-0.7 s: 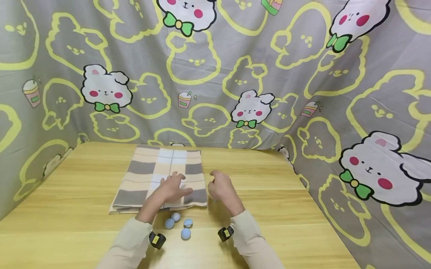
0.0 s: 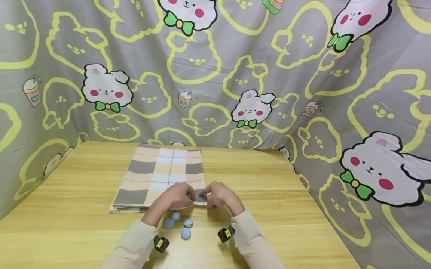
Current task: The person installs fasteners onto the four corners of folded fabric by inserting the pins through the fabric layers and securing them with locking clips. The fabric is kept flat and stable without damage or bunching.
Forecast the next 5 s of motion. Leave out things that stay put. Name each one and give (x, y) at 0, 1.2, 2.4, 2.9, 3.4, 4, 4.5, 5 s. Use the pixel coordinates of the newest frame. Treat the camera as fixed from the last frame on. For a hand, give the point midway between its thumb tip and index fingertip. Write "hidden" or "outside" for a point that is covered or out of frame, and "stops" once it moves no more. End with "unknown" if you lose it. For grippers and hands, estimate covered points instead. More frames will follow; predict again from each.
left hand: (192, 205) (198, 192) (194, 185) stops
right hand: (206, 202) (200, 187) (213, 203) (209, 194) (203, 188) stops

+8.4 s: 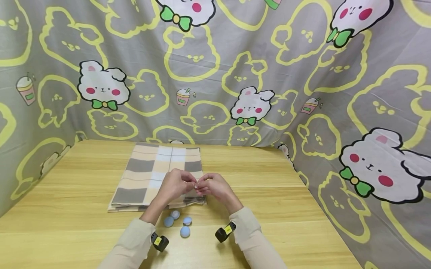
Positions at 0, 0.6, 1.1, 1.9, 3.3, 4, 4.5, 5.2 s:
round blue fastener cap: (168, 221) (168, 221) (168, 221) (168, 221) (180, 181) (190, 177) stops
left hand: (195, 186) (195, 187) (195, 187) (171, 217) (181, 185) (192, 178) stops

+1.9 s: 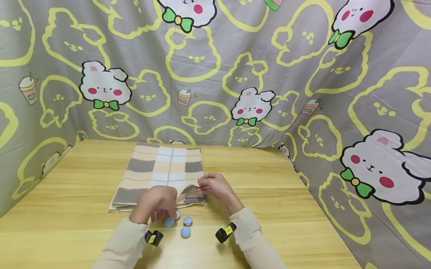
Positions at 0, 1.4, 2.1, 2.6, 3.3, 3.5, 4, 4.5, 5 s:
round blue fastener cap: (169, 222) (181, 181) (191, 177) (192, 177) (192, 176) (193, 177) stops
left hand: (172, 217) (182, 185) (193, 178) stops

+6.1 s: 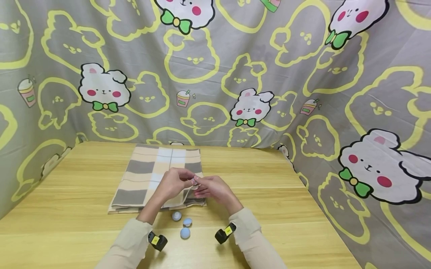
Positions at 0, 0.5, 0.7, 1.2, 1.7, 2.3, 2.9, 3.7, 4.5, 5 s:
round blue fastener cap: (195, 180) (194, 180) (194, 180) (194, 181) (195, 182) (193, 178) (191, 179) (179, 171) (141, 171) (143, 175)
left hand: (196, 181) (196, 181) (196, 181) (195, 182) (195, 183) (194, 179) (193, 185) (182, 175) (142, 174) (143, 176)
right hand: (193, 182) (192, 183) (192, 183) (192, 184) (192, 184) (193, 183) (194, 184) (202, 176) (196, 192) (197, 203)

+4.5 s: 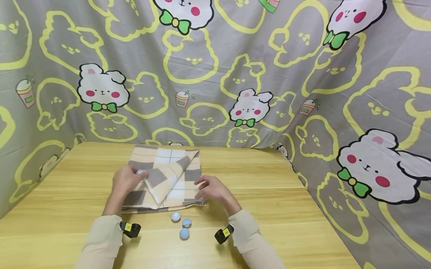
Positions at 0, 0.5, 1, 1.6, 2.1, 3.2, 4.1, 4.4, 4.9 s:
left hand: (141, 175) (142, 177) (159, 169) (193, 196) (192, 193) (186, 184) stops
right hand: (195, 192) (196, 203) (197, 203) (196, 195) (197, 190) (216, 199) (200, 191) (197, 189) (195, 188)

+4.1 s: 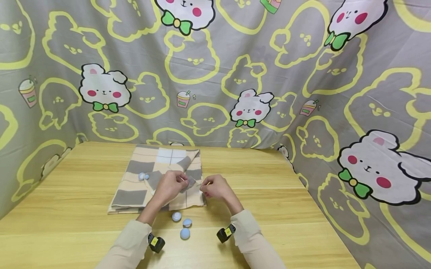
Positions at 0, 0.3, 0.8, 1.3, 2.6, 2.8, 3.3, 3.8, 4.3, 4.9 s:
left hand: (187, 183) (187, 183) (188, 184) (188, 185) (192, 188) (191, 185) (191, 189) stops
right hand: (201, 191) (198, 189) (195, 188) stops

